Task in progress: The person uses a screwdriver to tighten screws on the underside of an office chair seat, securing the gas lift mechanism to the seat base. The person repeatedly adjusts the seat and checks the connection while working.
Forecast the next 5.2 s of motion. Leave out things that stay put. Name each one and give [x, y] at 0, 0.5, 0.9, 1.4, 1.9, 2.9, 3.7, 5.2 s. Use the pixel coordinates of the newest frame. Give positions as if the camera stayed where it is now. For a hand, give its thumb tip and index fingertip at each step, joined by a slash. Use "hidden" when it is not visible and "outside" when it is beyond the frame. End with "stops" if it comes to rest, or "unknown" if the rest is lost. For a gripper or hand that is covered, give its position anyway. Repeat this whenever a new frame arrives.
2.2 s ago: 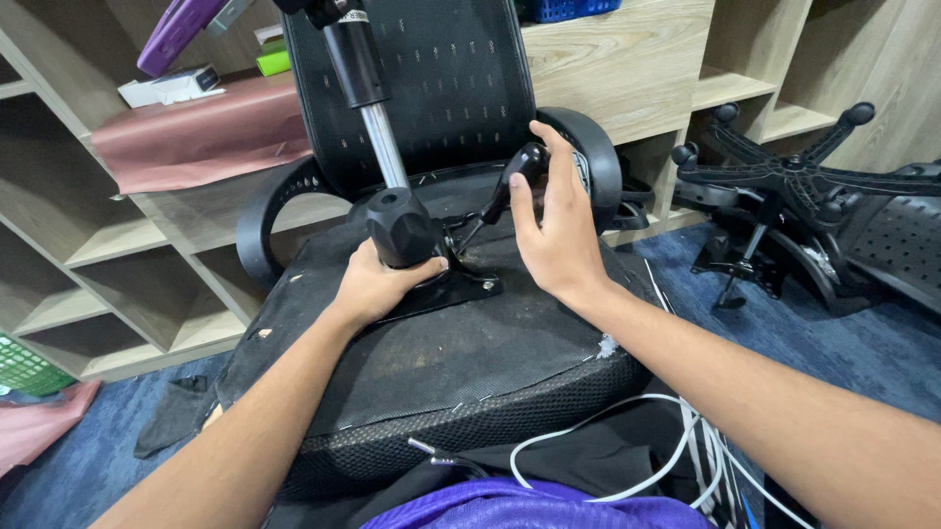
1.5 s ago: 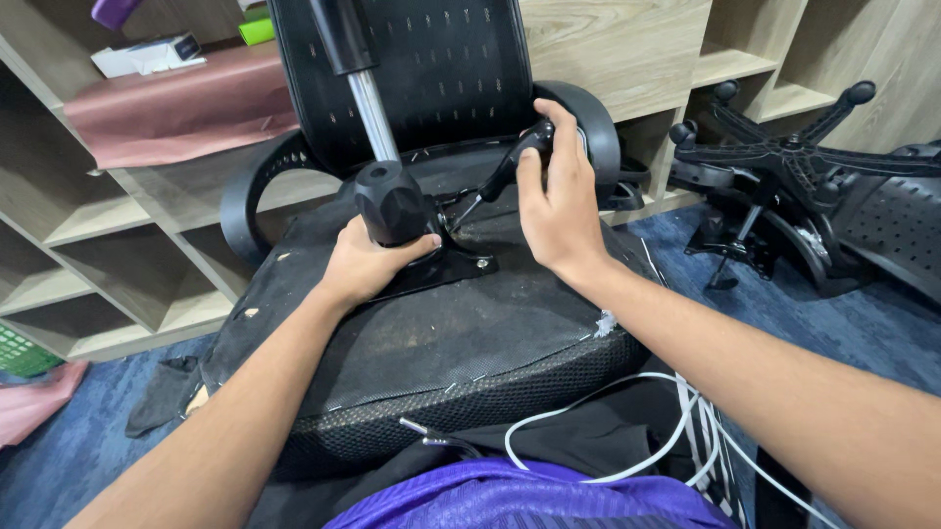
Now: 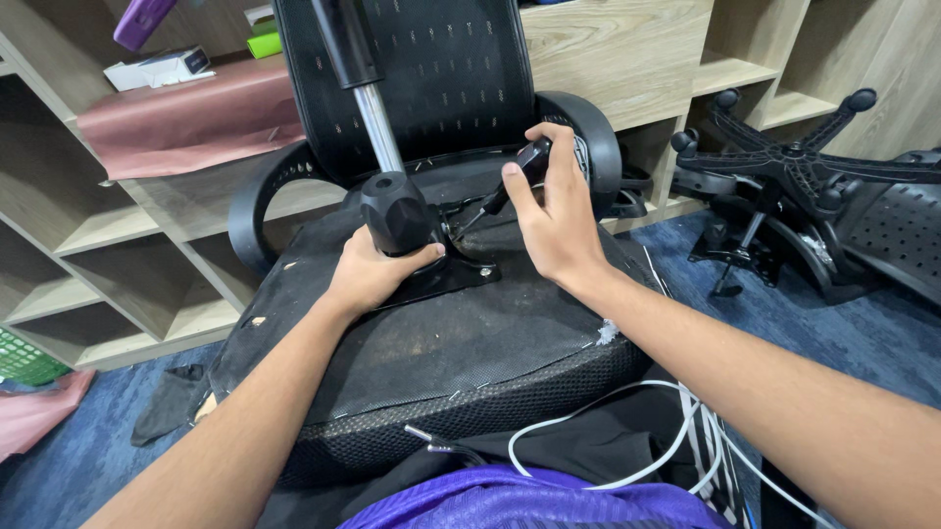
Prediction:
left hand: [439, 253]/[422, 241] [438, 253]/[418, 243] [438, 255]/[419, 244] [438, 255]/[398, 207] [438, 255]/[417, 239] [430, 269]/[405, 240] [428, 267]/[388, 222] [428, 268]/[389, 223]
right hand: [513, 165]/[531, 131] [528, 169]/[541, 114] [511, 159]/[525, 127] [512, 156]/[524, 129] [526, 158]/[539, 110] [503, 155]/[523, 129] [521, 163]/[534, 128] [513, 173]/[523, 136]

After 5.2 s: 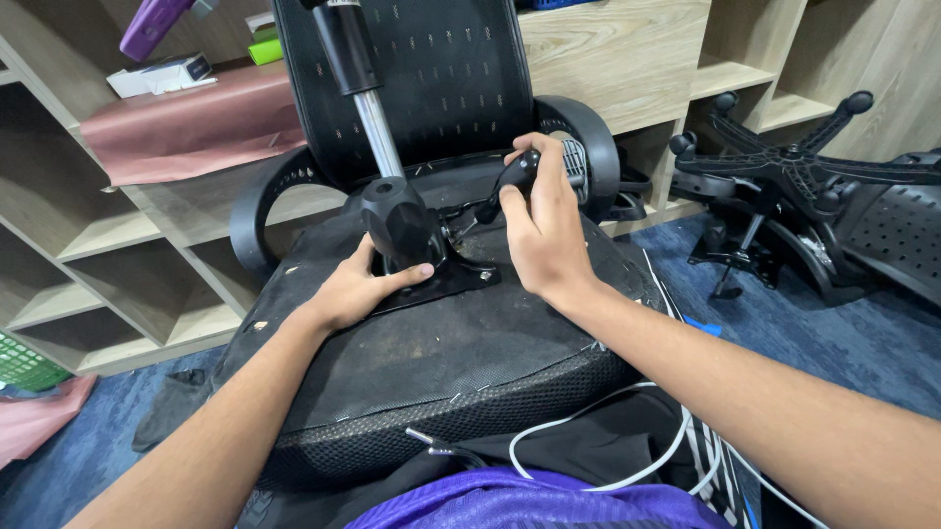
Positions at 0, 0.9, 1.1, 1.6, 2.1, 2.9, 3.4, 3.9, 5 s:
black-handled screwdriver: [497, 198] [492, 196] [491, 197] [484, 200] [486, 200] [487, 200] [487, 200] [492, 198] [494, 177]
right hand: [511, 181]/[520, 145] [506, 161]/[516, 134] [505, 167]/[516, 128] [492, 173]/[504, 145] [485, 178]/[506, 140] [496, 176]/[509, 137] [495, 172]/[509, 136] [511, 181]/[517, 135] [509, 135]/[533, 95]

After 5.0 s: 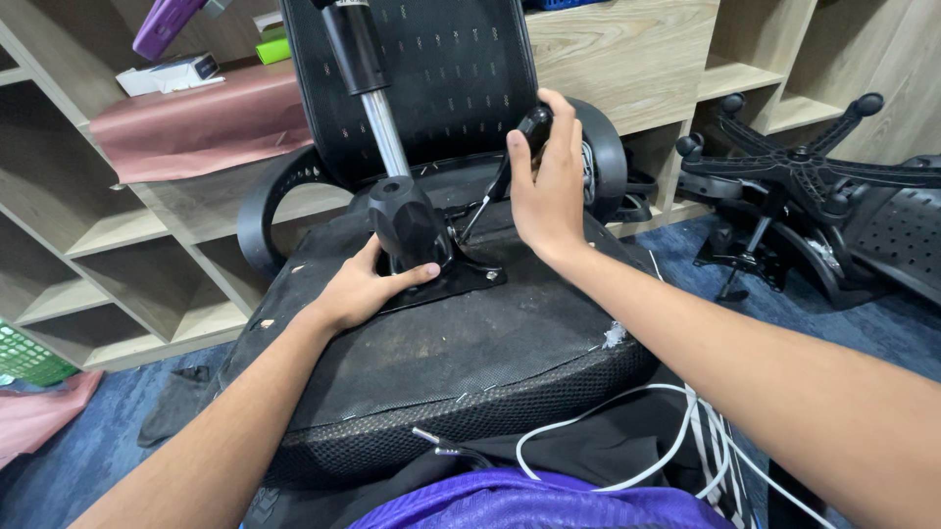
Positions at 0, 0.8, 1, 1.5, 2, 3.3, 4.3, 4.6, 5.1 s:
right hand: [518, 131]/[544, 92] [512, 139]/[547, 80] [518, 144]/[548, 82] [513, 149]/[557, 85] [508, 147]/[544, 95] [501, 150]/[539, 95] [494, 154]/[524, 105] [500, 146]/[544, 86] [496, 148]/[524, 103]

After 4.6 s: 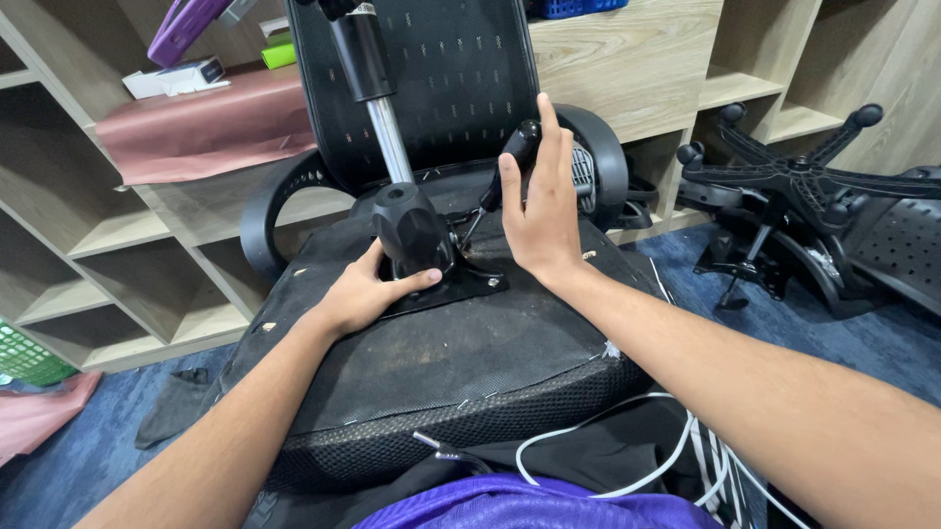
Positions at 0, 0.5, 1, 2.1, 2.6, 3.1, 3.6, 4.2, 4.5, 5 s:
right hand: [505, 155]/[549, 97] [501, 157]/[529, 113] [507, 171]/[531, 118] [523, 154]/[562, 96] [513, 151]/[535, 109] [504, 147]/[529, 105] [517, 170]/[539, 107] [513, 163]/[550, 93] [500, 163]/[528, 116] [524, 161]/[543, 103]

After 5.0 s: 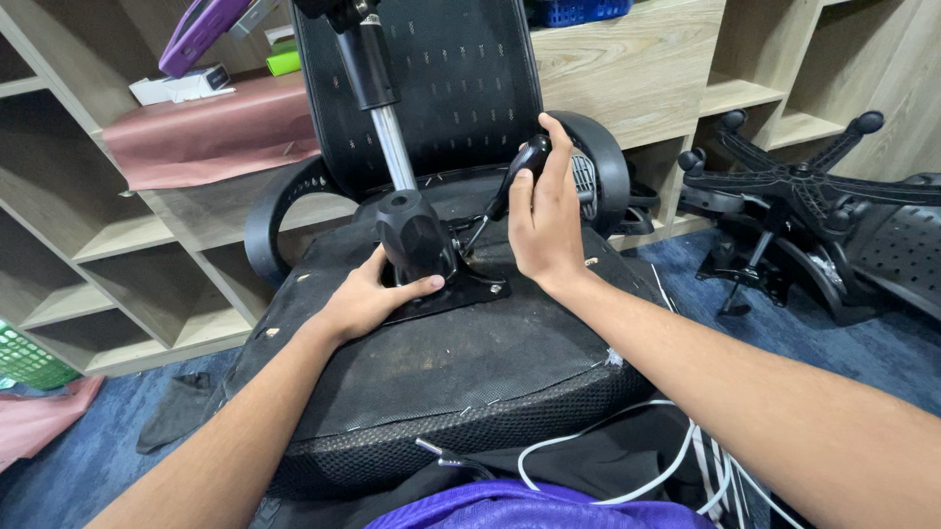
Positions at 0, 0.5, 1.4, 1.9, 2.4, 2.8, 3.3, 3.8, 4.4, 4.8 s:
black-handled screwdriver: [504, 191] [499, 184] [484, 246] [485, 245] [506, 253] stops
phone in purple case: [201, 34] [201, 34] [201, 34] [201, 34] [201, 34] [201, 34] [200, 26] [196, 23] [188, 16] outside
left hand: [440, 287]/[402, 247] [439, 286]/[407, 246] [438, 285]/[407, 247] [438, 285]/[406, 242] [417, 271]/[380, 220] [371, 139]/[350, 119] [301, 16]/outside [324, 4]/[341, 12] outside/[316, 14] outside
right hand: [526, 170]/[544, 113] [497, 180]/[516, 131] [486, 260]/[495, 250] [483, 257]/[502, 248] [472, 211]/[494, 197] [458, 75]/[446, 104] outside outside/[349, 12] [366, 5]/[349, 19] [364, 8]/[344, 20]

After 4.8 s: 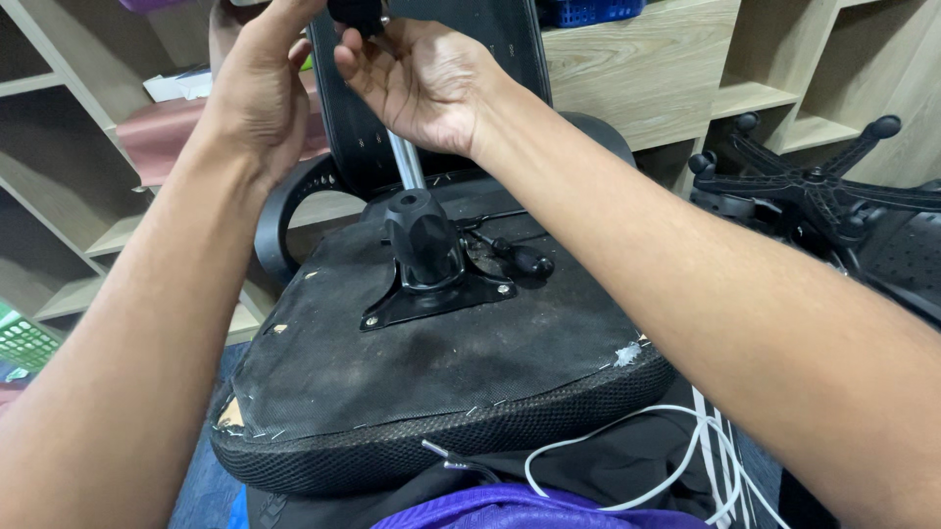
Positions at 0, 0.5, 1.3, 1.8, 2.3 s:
phone in purple case: [247, 3] [225, 11] [188, 24] hidden hidden
right hand: [378, 11]/[358, 23] [384, 18]/[361, 31] outside/[349, 15] outside/[360, 11] [378, 0]/[356, 14]

